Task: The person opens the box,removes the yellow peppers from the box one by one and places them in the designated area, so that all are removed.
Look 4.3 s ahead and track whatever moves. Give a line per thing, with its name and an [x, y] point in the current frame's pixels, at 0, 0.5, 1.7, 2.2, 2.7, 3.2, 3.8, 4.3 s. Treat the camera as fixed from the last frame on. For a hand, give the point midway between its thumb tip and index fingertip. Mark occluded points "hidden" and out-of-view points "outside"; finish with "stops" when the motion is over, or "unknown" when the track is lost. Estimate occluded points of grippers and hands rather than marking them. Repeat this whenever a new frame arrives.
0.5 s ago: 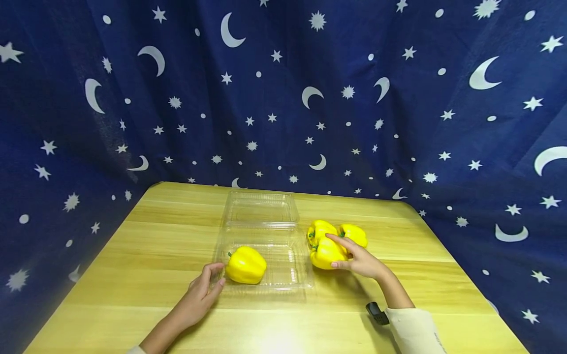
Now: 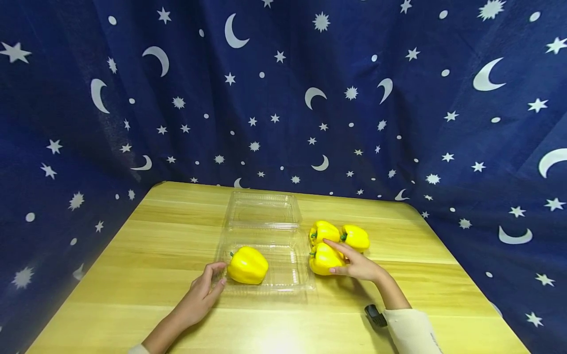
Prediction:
yellow bell pepper: [248, 265] [248, 265] [248, 265] [245, 266] [252, 258] [287, 247] [329, 240] [360, 246]
right hand: [333, 258] [338, 260] [262, 247] [252, 262] [260, 257] [297, 247] [339, 242] [374, 248]

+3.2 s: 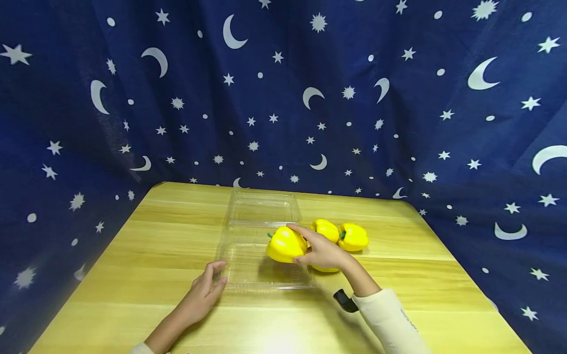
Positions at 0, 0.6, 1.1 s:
yellow bell pepper: [287, 245] [328, 238] [359, 244]
right hand: [296, 245] [338, 240] [372, 246]

